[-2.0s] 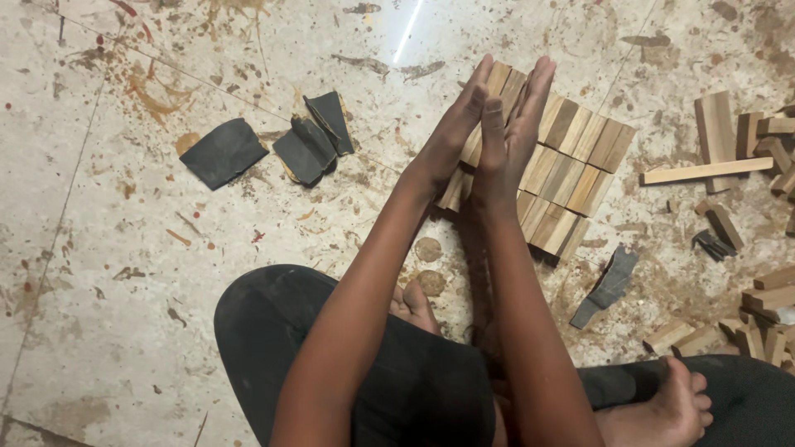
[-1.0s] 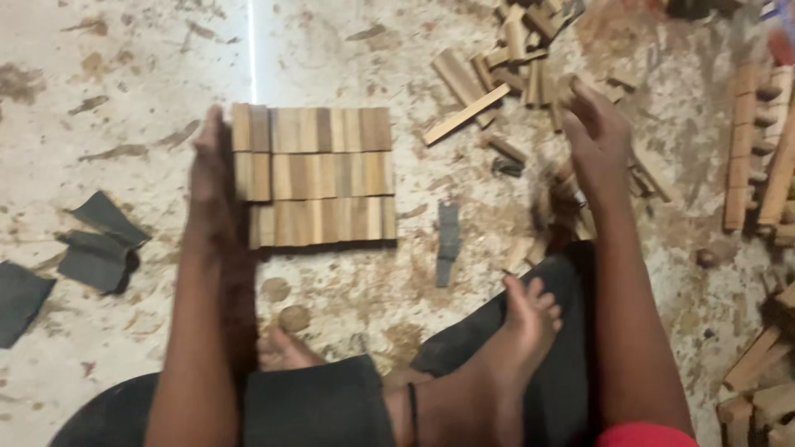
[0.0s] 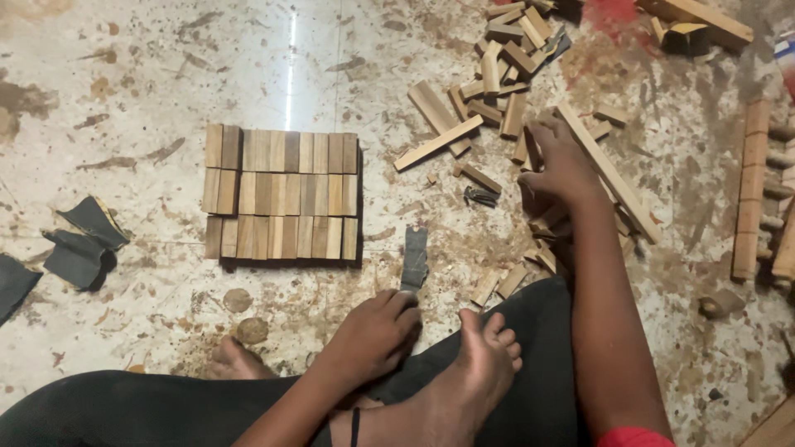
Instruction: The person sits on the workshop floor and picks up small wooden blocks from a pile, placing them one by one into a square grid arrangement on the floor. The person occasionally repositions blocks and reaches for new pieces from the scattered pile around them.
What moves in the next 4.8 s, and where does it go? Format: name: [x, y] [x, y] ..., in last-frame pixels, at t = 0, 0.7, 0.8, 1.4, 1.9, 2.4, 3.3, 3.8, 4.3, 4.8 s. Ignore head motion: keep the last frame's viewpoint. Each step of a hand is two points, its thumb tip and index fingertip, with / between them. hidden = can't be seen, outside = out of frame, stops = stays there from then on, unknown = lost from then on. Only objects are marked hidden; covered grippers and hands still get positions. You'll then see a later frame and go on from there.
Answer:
pair of small wooden blocks: [528, 147] [492, 170] [431, 237] [398, 268] [331, 232] [198, 226] stops
narrow gray sandpaper strip: [415, 260] [416, 258] [416, 259] [421, 237] [406, 246] [384, 259] stops
left hand: [412, 338]/[417, 318] [404, 331]/[405, 321] [404, 335]/[407, 323] [411, 336]/[414, 308] [392, 348]/[406, 324] [132, 186]/[179, 161] [189, 174]/[230, 148] [187, 175]/[226, 149] [190, 129]/[221, 102] [202, 138]/[226, 107]
right hand: [526, 179]/[531, 122] [487, 192]/[500, 153] [441, 259]/[438, 217] [415, 289]/[412, 245] [365, 250]/[354, 196] [232, 246]/[226, 196] [230, 249]/[233, 233] [230, 252]/[233, 236] [193, 152]/[263, 101] [197, 154]/[254, 104]

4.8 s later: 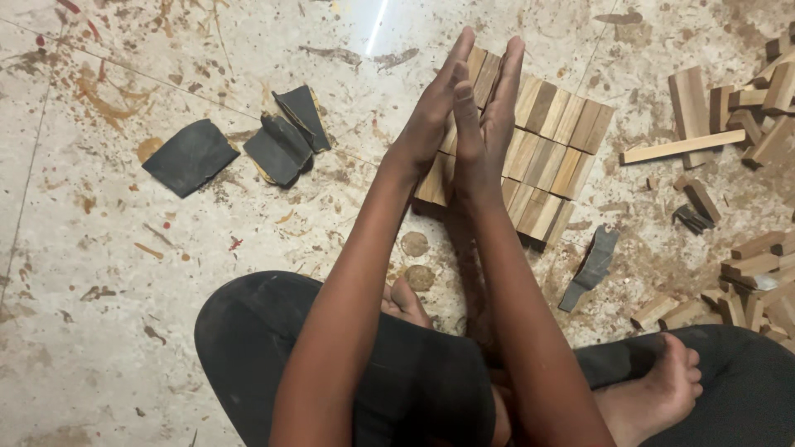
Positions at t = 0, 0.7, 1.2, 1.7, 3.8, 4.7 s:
left hand: [459, 70]/[465, 30] [445, 66]/[453, 40] [407, 109]/[386, 60] [526, 325]/[539, 305] outside [563, 302]/[561, 279]
right hand: [462, 91]/[516, 42] [627, 133]/[700, 88] [694, 152]/[712, 130] [688, 164]/[717, 120] outside [693, 217]/[701, 208]

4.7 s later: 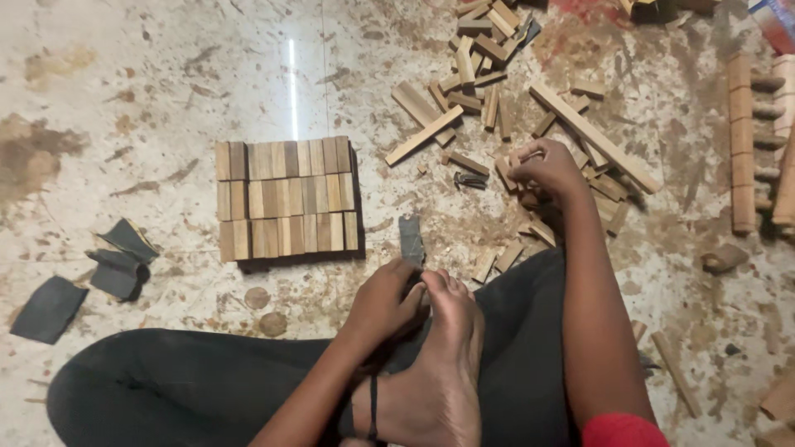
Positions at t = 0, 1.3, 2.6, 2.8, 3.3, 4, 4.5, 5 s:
pair of brown wooden blocks: hidden hidden [452, 205] [449, 209] [434, 215] [429, 215] [423, 221] [400, 259]
left hand: [422, 289]/[417, 271] [435, 299]/[432, 282] [435, 307]/[436, 293] [434, 312]/[436, 294] [432, 312]/[436, 295] [427, 313]/[431, 295] [416, 327]/[418, 308] [418, 330]/[419, 303]
right hand: [515, 173]/[521, 163] [524, 69]/[528, 52] [474, 217]/[471, 184] [475, 223]/[457, 173] [457, 231]/[444, 188] [447, 234]/[426, 190] [438, 244]/[430, 198] [420, 279]/[410, 237]

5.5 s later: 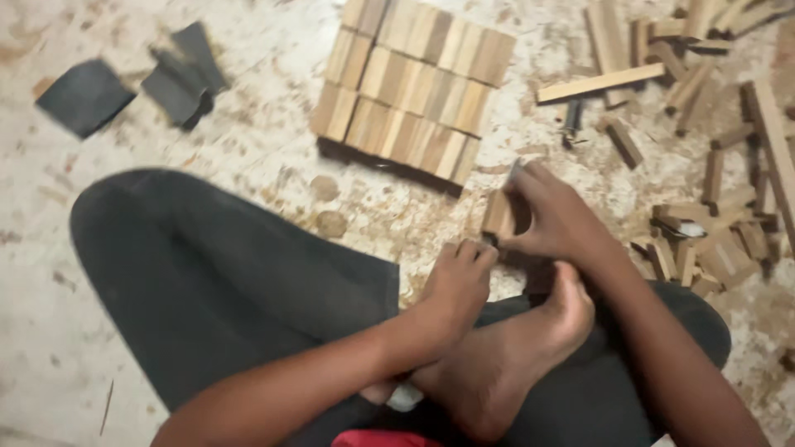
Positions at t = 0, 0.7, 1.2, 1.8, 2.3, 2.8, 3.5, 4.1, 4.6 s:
pair of brown wooden blocks: [499, 215] [409, 27] [398, 11] stops
pair of small wooden blocks: hidden hidden hidden hidden hidden hidden [549, 169] [537, 170] [528, 181]
narrow gray sandpaper strip: [522, 208] [522, 208] [522, 208] [522, 208] [522, 208] [522, 208] [522, 208] [507, 197] [503, 203]
left hand: [470, 294]/[478, 273] outside outside outside [328, 4]/outside [312, 42]/[315, 14] [481, 223]/[495, 179] [475, 250]/[485, 226] [467, 259]/[472, 245]
right hand: [501, 241]/[516, 194] [422, 70]/[445, 13] [421, 59]/outside [412, 67]/[433, 7] [610, 123]/[636, 106] [684, 77]/[710, 72] [537, 179]/[552, 180] [547, 197]/[566, 138] [529, 208]/[532, 154]

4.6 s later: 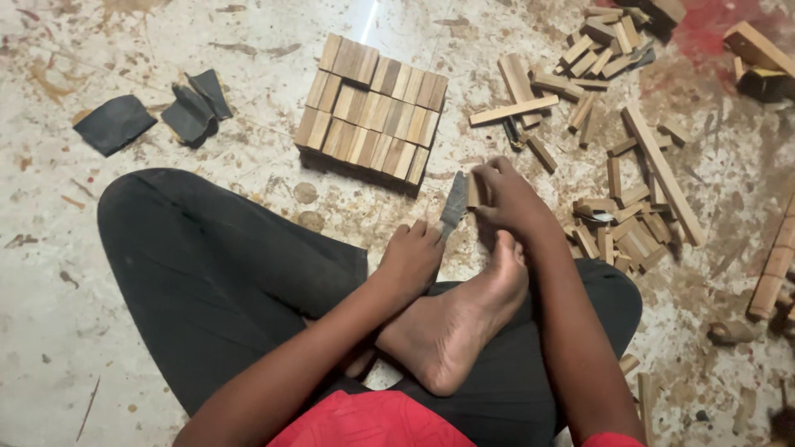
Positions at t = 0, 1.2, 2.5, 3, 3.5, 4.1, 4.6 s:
pair of small wooden blocks: [476, 190] [447, 201] [350, 105] [349, 101] stops
narrow gray sandpaper strip: [455, 204] [456, 176] [444, 181] stops
left hand: [432, 259]/[436, 247] [439, 271]/[440, 264] [339, 55]/[346, 49] [352, 87]/[344, 50] [343, 63]/[346, 48] [340, 73]/[342, 58] [334, 74]/[338, 57]
right hand: [479, 212]/[476, 169] [453, 221]/[445, 183] [347, 126]/[353, 93] [351, 129]/[355, 96] [352, 122]/[350, 99] [350, 131]/[359, 117] [346, 128]/[353, 112]

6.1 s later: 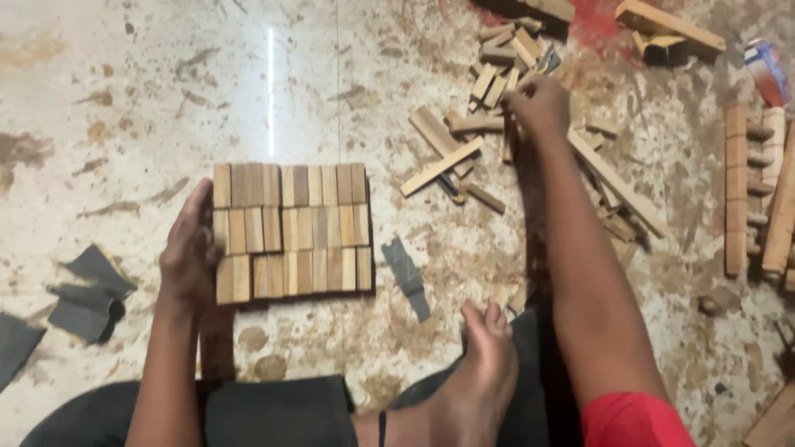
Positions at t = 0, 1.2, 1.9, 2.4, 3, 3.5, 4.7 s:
pair of small wooden blocks: hidden [487, 81] [397, 318] [387, 324] [390, 325] [423, 299] [406, 210]
left hand: [190, 209]/[209, 186] [165, 213]/[162, 194] [396, 309]/[394, 286] [388, 315]/[372, 278] [388, 316]/[379, 283] [411, 304]/[405, 285] [440, 352]/[440, 313]
right hand: [508, 92]/[522, 96] [467, 86]/[487, 84] [396, 354]/[388, 301] [396, 353]/[386, 301] [396, 355]/[386, 305] [423, 315]/[421, 274] [403, 232]/[415, 197]

